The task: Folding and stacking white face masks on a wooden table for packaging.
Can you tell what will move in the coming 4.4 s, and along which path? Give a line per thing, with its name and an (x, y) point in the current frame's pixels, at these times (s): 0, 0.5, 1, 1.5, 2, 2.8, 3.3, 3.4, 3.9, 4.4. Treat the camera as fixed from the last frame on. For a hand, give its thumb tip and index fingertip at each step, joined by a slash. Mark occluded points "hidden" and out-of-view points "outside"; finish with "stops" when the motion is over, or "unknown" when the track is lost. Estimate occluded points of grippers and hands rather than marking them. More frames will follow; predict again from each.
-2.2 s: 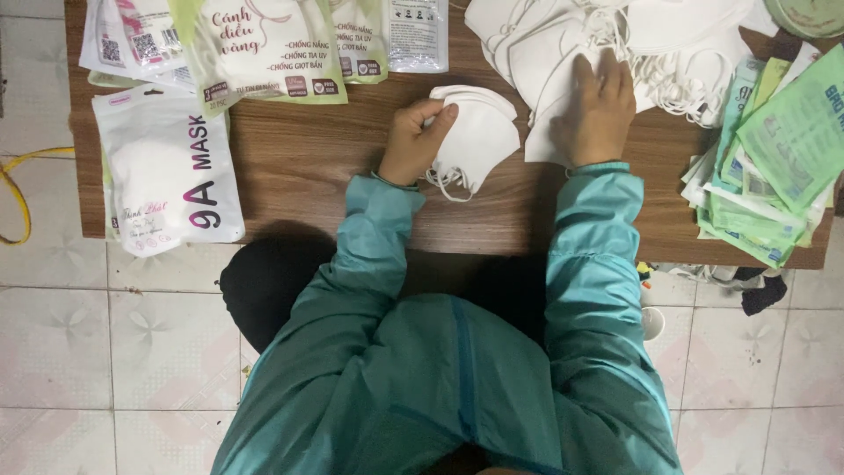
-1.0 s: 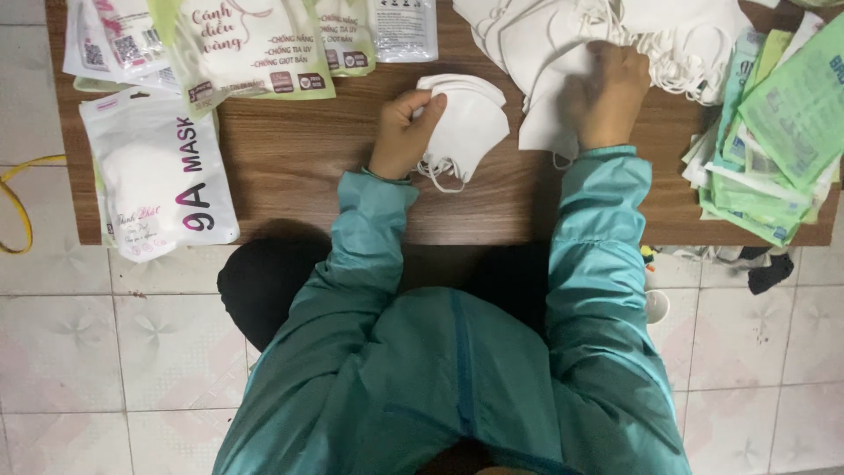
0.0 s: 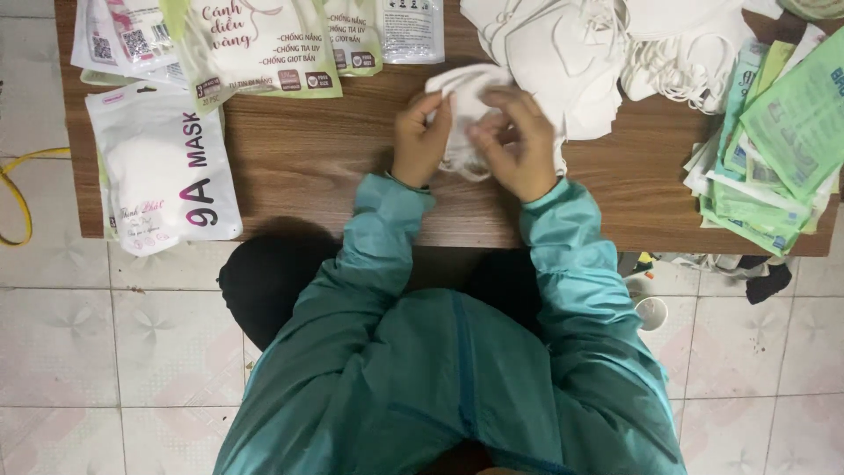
stack of white face masks: (466, 112) (469, 133) (475, 145) (461, 124) (455, 120) (444, 117) (446, 120) (442, 111) (458, 131) (474, 143)
white face mask: (477, 111) (477, 135) (479, 148) (465, 128) (459, 126) (449, 121) (450, 124) hidden hidden hidden
white face mask: hidden hidden hidden (522, 153) (517, 157) (514, 119) (497, 148) (498, 128) (491, 140) (487, 151)
left hand: (452, 99)/(457, 101) (465, 112)/(473, 113) (475, 119)/(478, 122) (444, 98)/(448, 103) (438, 96)/(440, 106) (432, 97)/(429, 112) (433, 98)/(438, 103) (430, 97)/(434, 100) (452, 106)/(459, 107) (469, 120)/(471, 117)
right hand: (486, 118)/(490, 99) (488, 116)/(495, 112) (485, 120)/(492, 114) (518, 141)/(526, 93) (513, 144)/(523, 121) (536, 106)/(530, 92) (510, 125)/(508, 118) (524, 111)/(527, 104) (507, 109)/(513, 110) (493, 118)/(498, 115)

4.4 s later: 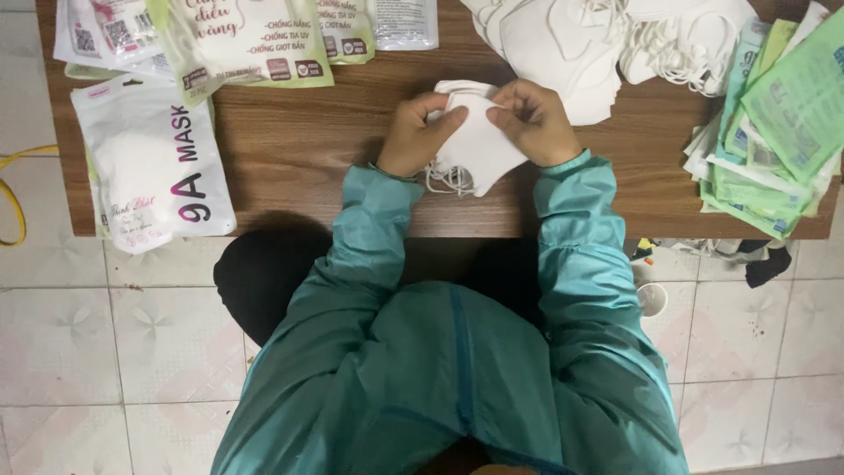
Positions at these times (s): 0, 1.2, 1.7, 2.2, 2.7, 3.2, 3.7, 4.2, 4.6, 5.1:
stack of white face masks: (470, 135) (456, 120) (451, 117) (448, 120) (457, 116) (456, 122) (453, 122) (449, 124) (458, 121) (457, 120)
white face mask: (483, 142) (463, 120) (456, 116) hidden hidden hidden hidden hidden hidden hidden
white face mask: (547, 45) (550, 37) (539, 50) (461, 117) (463, 113) (462, 119) (458, 120) hidden hidden hidden
white face mask: hidden hidden hidden (552, 45) (552, 39) (549, 38) (559, 42) (471, 121) (465, 118) (463, 119)
left hand: (465, 111)/(467, 108) (427, 92)/(432, 84) (425, 90)/(433, 80) (428, 86)/(442, 81) (431, 92)/(418, 53) (433, 108)/(442, 84) (433, 109)/(444, 99) (428, 86)/(443, 101) (433, 94)/(439, 95) (434, 96)/(438, 102)
right hand: (489, 108)/(494, 105) (530, 93)/(536, 52) (588, 62)/(583, 59) (498, 90)/(498, 96) (521, 89)/(539, 50) (531, 82)/(538, 49) (556, 68)/(565, 31) (494, 101)/(490, 99) (526, 74)/(534, 60) (538, 78)/(548, 48)

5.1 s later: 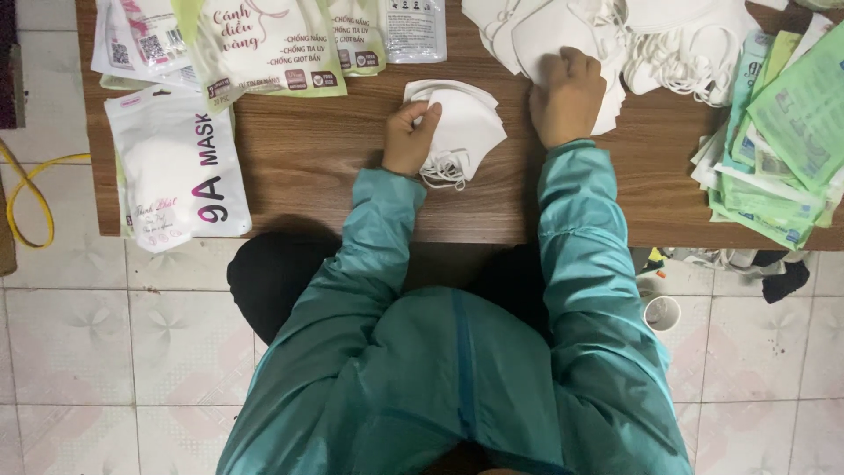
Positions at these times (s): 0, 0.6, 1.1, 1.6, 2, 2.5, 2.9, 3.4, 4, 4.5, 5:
white face mask: (554, 45) (578, 39) (473, 124) (467, 124) (468, 125) (464, 121) hidden hidden hidden hidden hidden
white face mask: hidden hidden (558, 55) (552, 52) (552, 50) (559, 62) (473, 124) (464, 131) (468, 129) (462, 128) hidden
white face mask: hidden hidden hidden hidden hidden hidden (559, 57) (559, 57) (559, 54) (541, 74) (470, 132)
left hand: (438, 105)/(442, 111) (437, 103)/(439, 90) (436, 101)/(453, 105) (436, 104)/(450, 107) (436, 105)/(451, 104) (431, 101)/(443, 95) (431, 98)/(445, 96) (445, 108)/(454, 100) (439, 107)/(448, 97) (438, 106)/(446, 97) (444, 103)/(455, 101)
right hand: (538, 88)/(547, 59) (592, 56)/(584, 43) (498, 106)/(494, 107) (525, 93)/(538, 61) (538, 92)/(543, 60) (590, 60)/(587, 44) (500, 98)/(494, 103) (490, 100)/(493, 98) (530, 91)/(540, 57) (578, 67)/(573, 56) (481, 108)/(483, 109)

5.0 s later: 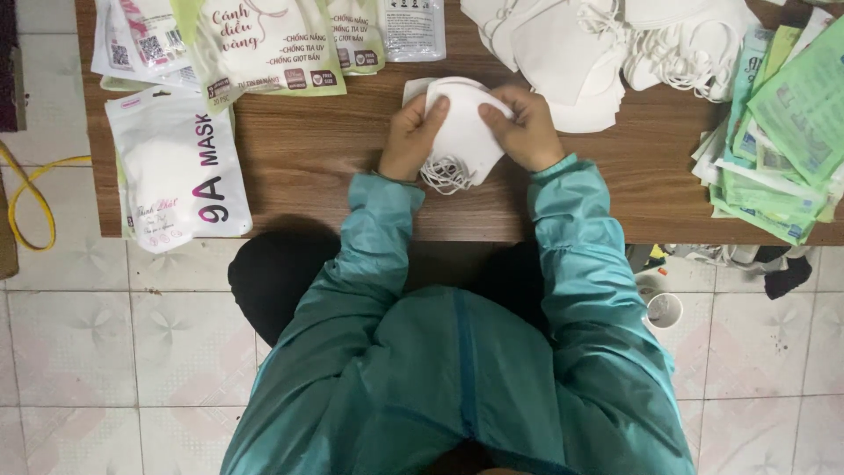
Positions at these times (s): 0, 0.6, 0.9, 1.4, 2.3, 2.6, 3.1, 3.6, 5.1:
stack of white face masks: (464, 131) (464, 129) (464, 130) (455, 132) (483, 128) (486, 127) (480, 134) (479, 136) (523, 119)
white face mask: (557, 53) (555, 47) (555, 44) (512, 88) (477, 134) (479, 132) (477, 134) (476, 133) hidden
bundle of white face masks: hidden hidden hidden (588, 54) (587, 71) (590, 67) (591, 59) (574, 102) (611, 87)
left hand: (444, 101)/(455, 99) (446, 107)/(451, 93) (444, 108)/(449, 91) (440, 110)/(436, 74) (446, 103)/(449, 102) (447, 103)/(450, 102) (445, 103)/(446, 100) (444, 104)/(445, 101) (480, 86)/(481, 77)
right hand: (481, 105)/(483, 106) (535, 95)/(545, 59) (541, 80)/(542, 59) (550, 72)/(541, 68) (577, 122)/(572, 71) (577, 114)/(575, 69) (608, 84)/(629, 47) (612, 81)/(645, 44) (571, 109)/(611, 80)

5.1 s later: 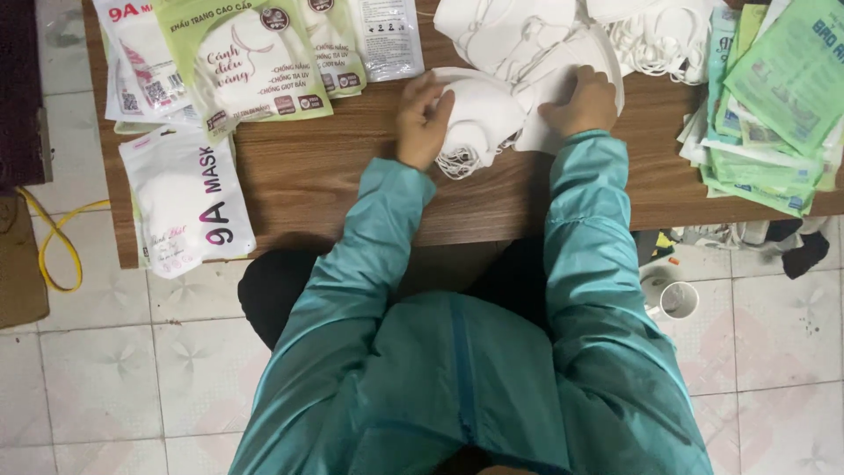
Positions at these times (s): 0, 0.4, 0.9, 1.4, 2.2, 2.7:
stack of white face masks: (477, 116) (438, 109) stops
bundle of white face masks: (570, 82) (562, 77) (539, 84) stops
white face mask: (475, 116) (419, 127) (410, 135) (425, 165) (439, 176) (402, 135)
white face mask: (551, 112) (540, 113) (492, 130) (452, 174) (453, 182) (407, 134)
left hand: (448, 95)/(447, 86) (386, 120)/(389, 111) (380, 124)/(388, 115) (416, 140)/(428, 139) (425, 153)/(430, 143) (382, 132)/(387, 115)
right hand: (540, 107)/(575, 76) (550, 103)/(561, 85) (502, 101)/(502, 91) (435, 156)/(445, 150) (425, 162)/(432, 150) (459, 117)/(476, 77)

